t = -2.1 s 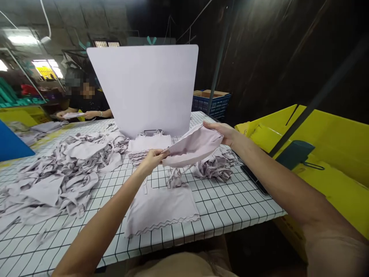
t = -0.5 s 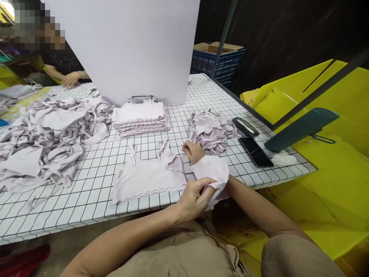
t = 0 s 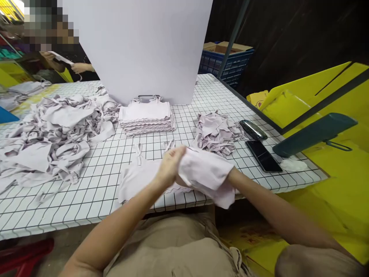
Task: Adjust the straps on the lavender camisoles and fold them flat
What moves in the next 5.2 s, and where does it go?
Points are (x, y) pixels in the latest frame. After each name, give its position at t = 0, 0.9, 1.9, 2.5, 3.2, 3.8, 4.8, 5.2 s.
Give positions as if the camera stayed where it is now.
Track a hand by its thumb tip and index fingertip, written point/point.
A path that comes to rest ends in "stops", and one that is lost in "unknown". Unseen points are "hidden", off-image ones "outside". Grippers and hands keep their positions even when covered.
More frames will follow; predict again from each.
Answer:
lavender camisole with scalloped hem: (206, 175) (147, 113) (131, 113) (130, 104) (125, 117) (118, 129) (136, 99) (139, 100)
left hand: (188, 146)/(190, 155) (131, 106)/(127, 107) (108, 90)/(108, 92) (95, 74)/(104, 84) (118, 87)/(121, 95) (100, 98)/(104, 107) (48, 79)/(70, 96) (66, 75)/(80, 96)
right hand: (190, 154)/(191, 144) (130, 61)/(144, 76) (132, 74)/(140, 80) (141, 55)/(145, 67) (120, 75)/(130, 82) (117, 90)/(127, 92) (160, 45)/(170, 68) (169, 61)/(174, 79)

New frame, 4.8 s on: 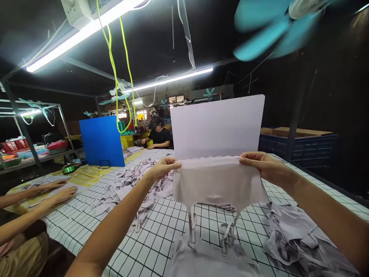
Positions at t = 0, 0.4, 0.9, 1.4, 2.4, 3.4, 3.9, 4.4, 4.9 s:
lavender camisole with scalloped hem: (218, 182) (216, 181) (218, 181) (212, 172) (221, 195) (216, 250) (212, 269) (214, 276) (213, 275)
left hand: (182, 165)/(179, 170) (186, 163)/(181, 170) (187, 161)/(181, 168) (188, 157)/(180, 163) (188, 183)/(183, 182) (178, 250)/(180, 253) (172, 255)/(180, 258) (193, 225)/(187, 225) (192, 227)/(188, 227)
right hand: (238, 160)/(241, 166) (242, 164)/(242, 171) (244, 165)/(245, 172) (242, 162)/(247, 166) (244, 187)/(245, 186) outside outside (202, 215)/(198, 215) (195, 219)/(200, 224)

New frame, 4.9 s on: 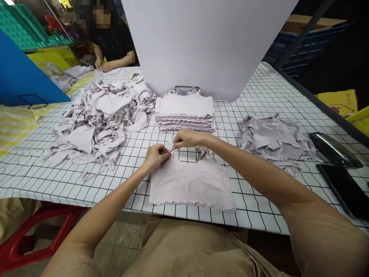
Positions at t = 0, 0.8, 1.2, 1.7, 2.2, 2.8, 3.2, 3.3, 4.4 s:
lavender camisole with scalloped hem: (190, 183) (195, 190) (192, 190) (187, 185) (182, 185) (184, 186) (184, 186) (184, 186) (188, 180)
left hand: (171, 153)/(167, 155) (180, 160)/(182, 162) (179, 171)/(180, 169) (172, 167)/(172, 168) (174, 174)/(172, 172) (174, 172)/(174, 175) (174, 172)/(174, 175) (174, 172)/(175, 175) (173, 173)/(170, 173)
right hand: (174, 148)/(180, 150) (180, 163)/(183, 167) (175, 163)/(180, 168) (174, 164)/(175, 166) (173, 165)/(172, 168) (174, 167)/(174, 171) (174, 166)/(174, 170) (174, 166)/(174, 171) (166, 144)/(173, 148)

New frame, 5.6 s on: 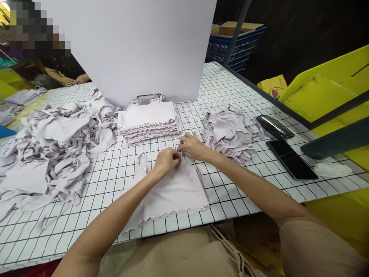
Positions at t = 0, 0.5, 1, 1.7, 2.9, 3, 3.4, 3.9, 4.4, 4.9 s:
lavender camisole with scalloped hem: (170, 192) (172, 191) (170, 193) (166, 196) (163, 190) (163, 190) (164, 192) stops
left hand: (179, 159)/(180, 160) (180, 157)/(180, 159) (183, 158)/(186, 158) (186, 171)/(188, 169) (173, 182)/(169, 180) (171, 183)/(169, 180) (175, 180)/(175, 180) (174, 180)/(174, 185) stops
right hand: (184, 152)/(180, 154) (186, 147)/(188, 149) (196, 145)/(200, 150) (182, 162)/(188, 166) (193, 142)/(194, 143) (188, 149)/(188, 149) (175, 172)/(175, 175) (173, 177)/(173, 180) stops

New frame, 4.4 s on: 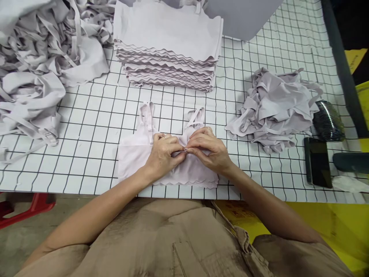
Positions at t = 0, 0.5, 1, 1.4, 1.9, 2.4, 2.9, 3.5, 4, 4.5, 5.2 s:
lavender camisole with scalloped hem: (170, 163) (170, 163) (169, 164) (169, 164) (169, 164) (168, 164) (169, 164) (173, 162) (206, 195) stops
left hand: (185, 150)/(182, 156) (185, 150)/(182, 157) (185, 150)/(181, 158) (185, 150)/(180, 158) (184, 150)/(181, 158) (184, 150)/(180, 158) (186, 150)/(180, 158) (187, 153)/(185, 155) (177, 173)/(188, 150) (131, 163)/(131, 142) outside/(309, 102)
right hand: (187, 148)/(186, 152) (188, 147)/(187, 152) (187, 147)/(186, 152) (186, 148)/(186, 152) (187, 149)/(186, 153) (187, 148)/(186, 152) (189, 147)/(189, 152) (202, 112)/(211, 123) (188, 166)/(186, 139) (246, 166)/(240, 148) unknown

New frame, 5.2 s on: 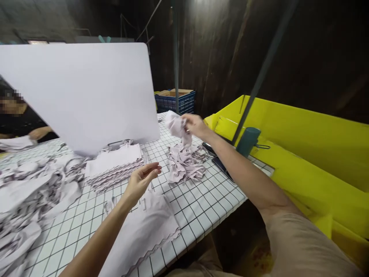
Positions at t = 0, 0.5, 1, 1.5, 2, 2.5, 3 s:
crumpled lavender camisole: (178, 126) (186, 174) stops
dark teal thermos bottle: (246, 144) (241, 148) (261, 145) (277, 233) (246, 236) (225, 236) (215, 239)
dark teal thermos cup lid: (253, 132) (251, 132) (288, 129) (326, 224) (291, 249) (277, 233) (266, 229)
left hand: (159, 171)/(159, 166) (196, 171)/(193, 166) (252, 166)/(250, 156) outside/(317, 238) (286, 269)/(274, 237) (259, 261)/(251, 235) (259, 260)/(248, 238)
right hand: (182, 124)/(176, 124) (238, 135)/(250, 128) (269, 130)/(285, 123) (312, 228)/(303, 211) (300, 251)/(284, 252) (286, 248)/(272, 221) (275, 245)/(258, 221)

